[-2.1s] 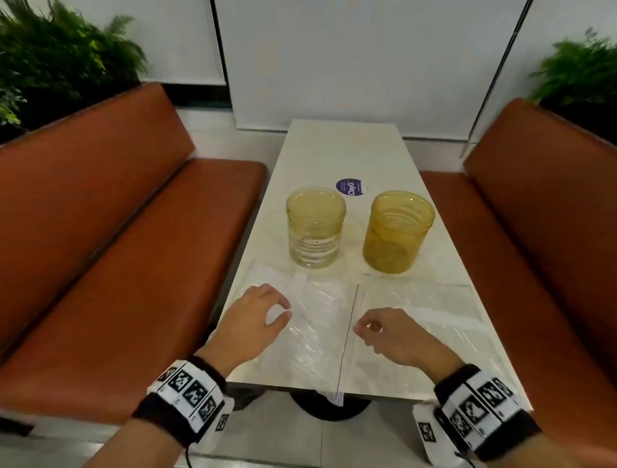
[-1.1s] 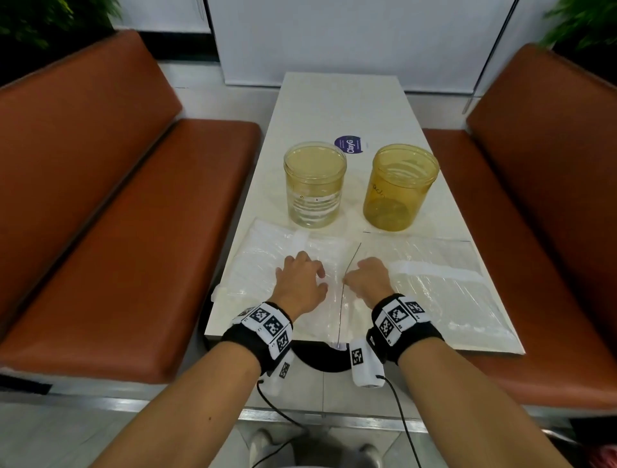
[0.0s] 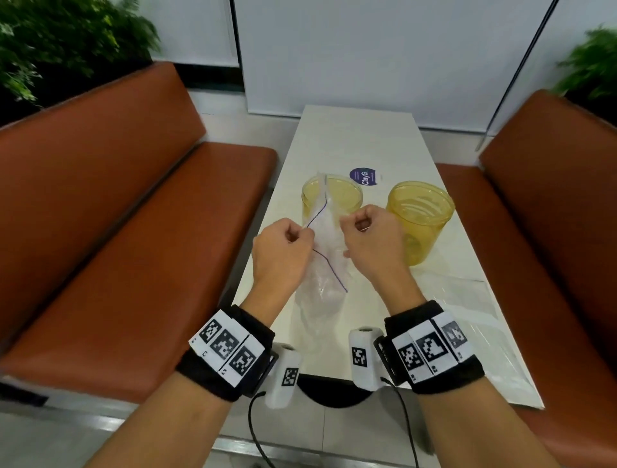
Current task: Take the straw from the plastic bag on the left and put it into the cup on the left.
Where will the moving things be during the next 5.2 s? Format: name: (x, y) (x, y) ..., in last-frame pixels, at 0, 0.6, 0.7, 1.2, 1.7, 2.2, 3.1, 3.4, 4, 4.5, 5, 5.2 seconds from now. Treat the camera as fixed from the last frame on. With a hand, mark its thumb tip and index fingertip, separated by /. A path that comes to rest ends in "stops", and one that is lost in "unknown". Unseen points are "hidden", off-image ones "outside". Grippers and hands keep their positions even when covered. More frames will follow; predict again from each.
clear zip bag of straws: (323, 275) (320, 252) (323, 248) (313, 252) (310, 275) (329, 273) (324, 271) (298, 267) (285, 258) (296, 282) (304, 298) (312, 292)
bunch of wrapped white straws: hidden hidden hidden hidden hidden hidden (313, 202) (337, 130) (332, 204) (334, 192) stops
left hand: (308, 234)/(312, 241) (280, 225)/(290, 204) (264, 220)/(285, 204) (291, 226)/(295, 198) (312, 255)/(338, 230) (343, 270)/(336, 225) (327, 239)/(322, 236) (297, 244)/(298, 221) (266, 240)/(277, 213) (290, 252)/(301, 215) (294, 264)/(314, 228) (304, 262)/(320, 229)
right hand: (342, 214)/(344, 225) (369, 217)/(378, 217) (391, 226)/(384, 217) (350, 206)/(357, 211) (340, 287)/(350, 273) (361, 257)/(350, 254) (308, 215)/(323, 229) (343, 94)/(347, 117) (337, 195)/(355, 193) (303, 257)/(308, 262) (330, 281)/(322, 278) (338, 274)/(325, 269)

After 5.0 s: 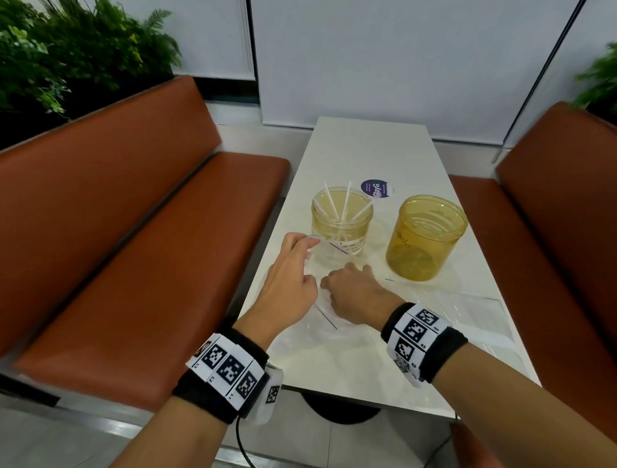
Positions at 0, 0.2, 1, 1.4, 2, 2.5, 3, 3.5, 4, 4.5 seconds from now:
clear zip bag of straws: (307, 320) (310, 317) (295, 308) (308, 315) (307, 309) (288, 301) (293, 289) (301, 294) (310, 304) (307, 312)
bunch of wrapped white straws: hidden hidden (341, 245) (326, 234) (314, 220) (370, 112) (344, 204) (356, 206) stops
left hand: (302, 277)/(322, 241) (311, 276)/(329, 243) (334, 258)/(331, 265) (328, 246)/(322, 255) (317, 253)/(324, 241) (311, 265)/(306, 245) (273, 256)/(288, 225) (286, 256)/(304, 223) (310, 267)/(329, 232) (329, 284)/(332, 240)
right hand: (338, 294)/(330, 291) (346, 289)/(333, 282) (309, 202)/(338, 220) (315, 174)/(314, 200) (288, 217)/(306, 225) (378, 62)/(372, 89) (330, 184)/(356, 202) (348, 169)/(366, 157) (326, 288)/(327, 283) (337, 271)/(334, 263)

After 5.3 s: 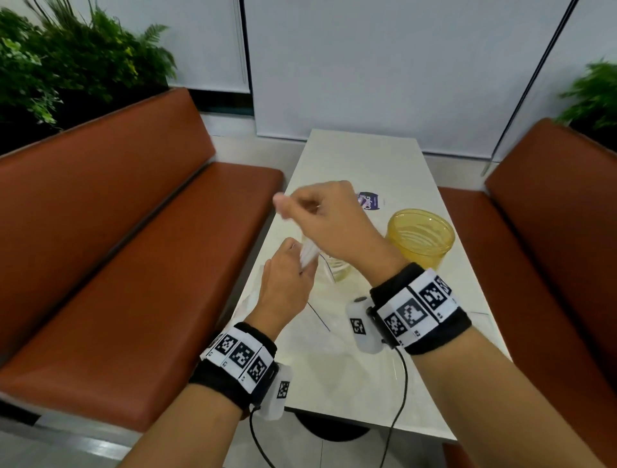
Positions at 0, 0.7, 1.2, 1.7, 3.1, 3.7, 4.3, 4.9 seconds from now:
clear zip bag of straws: (297, 323) (270, 311) (271, 301) (283, 300) (274, 308) (293, 314) (277, 317) (269, 300)
bunch of wrapped white straws: (309, 249) (345, 136) (329, 212) (331, 220) hidden hidden hidden hidden
bunch of wrapped white straws: hidden hidden hidden hidden (314, 268) (302, 239) (315, 176) (332, 210)
left hand: (316, 251)/(308, 261) (287, 276)/(287, 255) (270, 268)/(283, 239) (277, 263)/(291, 233) (339, 286)/(316, 262) (310, 244)/(302, 251) (308, 270)/(291, 255) (278, 261)/(275, 237)
right hand: (276, 196)/(279, 213) (353, 83)/(350, 117) (307, 198)/(335, 206) (333, 184)/(352, 171) (324, 261)/(323, 260) (281, 187)/(284, 192) (311, 141)/(333, 165) (319, 190)/(347, 206)

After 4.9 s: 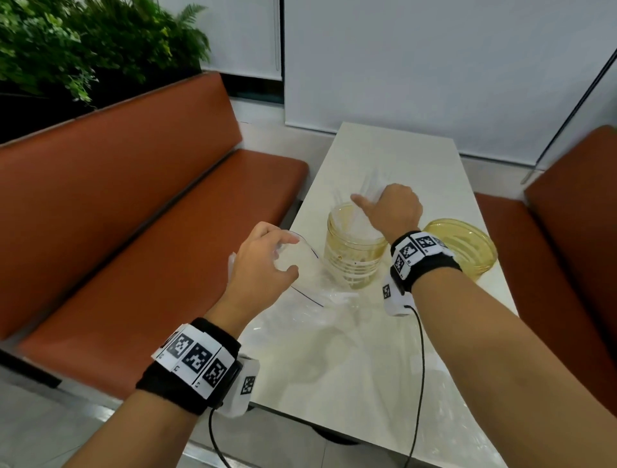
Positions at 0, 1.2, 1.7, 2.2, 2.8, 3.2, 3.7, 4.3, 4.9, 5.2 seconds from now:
clear zip bag of straws: (289, 307) (309, 298) (314, 314) (316, 323) (283, 315) (289, 318) (303, 318) (283, 312) (293, 304) (296, 306)
bunch of wrapped white straws: hidden hidden hidden hidden (342, 274) (359, 241) (336, 226) (382, 160) (367, 203) (367, 212)
left hand: (302, 267)/(301, 240) (305, 261)/(320, 222) (318, 279)/(339, 237) (322, 284)/(338, 247) (357, 280)/(336, 272) (346, 259)/(330, 268) (339, 249)/(332, 252) (316, 283)/(308, 255) (321, 269)/(314, 243) (325, 268)/(320, 244)
right hand: (351, 192)/(380, 210) (341, 208)/(355, 228) (339, 296)/(342, 294) (348, 302)/(346, 294) (348, 261)/(358, 261) (383, 123)/(388, 178) (308, 204)/(321, 205) (390, 87)/(388, 124) (349, 169)/(386, 141) (380, 165)/(382, 167)

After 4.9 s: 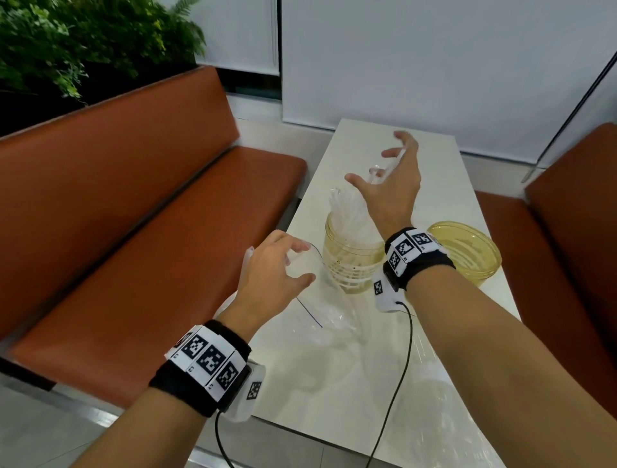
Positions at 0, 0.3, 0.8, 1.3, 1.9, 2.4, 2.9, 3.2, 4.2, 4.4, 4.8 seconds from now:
clear zip bag of straws: (289, 314) (292, 316) (294, 312) (301, 312) (307, 328) (288, 323) (289, 332) (295, 324) (288, 311) (289, 307) (294, 306)
bunch of wrapped white straws: hidden hidden hidden hidden hidden (338, 287) (350, 266) (337, 244) (362, 204) (358, 212) hidden
left hand: (319, 277)/(311, 249) (323, 276)/(317, 250) (312, 275)/(319, 247) (316, 284)/(332, 240) (319, 289)/(341, 249) (361, 325)/(345, 269) (345, 267)/(334, 274) (335, 256)/(323, 273) (314, 267)/(315, 246) (312, 264)/(317, 243) (315, 261)/(319, 240)
right hand: (348, 171)/(386, 142) (381, 167)/(382, 169) (346, 208)/(367, 199) (328, 285)/(328, 292) (338, 313)/(333, 304) (351, 289)/(345, 281) (323, 208)/(368, 230) (335, 172)/(326, 192) (355, 165)/(374, 185) (338, 200)/(374, 184) (342, 187)/(354, 193)

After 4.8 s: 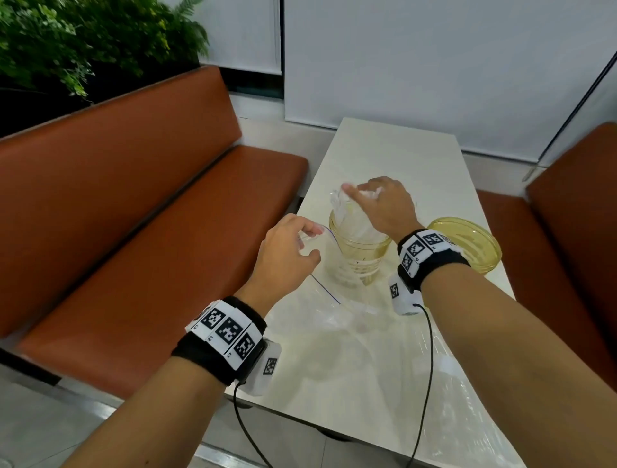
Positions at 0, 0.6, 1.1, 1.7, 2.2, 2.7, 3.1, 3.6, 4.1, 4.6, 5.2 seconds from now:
clear zip bag of straws: (299, 297) (300, 303) (309, 309) (306, 321) (285, 308) (296, 319) (311, 317) (308, 315) (302, 309) (304, 304) (314, 304)
bunch of wrapped white straws: hidden hidden hidden hidden (347, 276) (356, 248) (331, 237) (347, 199) (369, 190) (367, 206) hidden
left hand: (319, 254)/(324, 234) (311, 260)/(322, 230) (317, 282)/(335, 228) (319, 288)/(338, 245) (368, 307)/(343, 256) (342, 257)/(335, 265) (335, 246)/(335, 258) (343, 256)/(323, 259) (326, 259)/(323, 244) (327, 254)/(321, 237) (338, 260)/(331, 233)
right hand: (346, 182)/(357, 189) (377, 193)/(380, 181) (329, 288)/(332, 280) (338, 312)/(333, 299) (365, 269)/(354, 254) (327, 160)/(352, 187) (301, 189)/(308, 169) (332, 142)/(331, 177) (368, 139)/(357, 166) (353, 160)/(407, 134) (351, 184)/(355, 176)

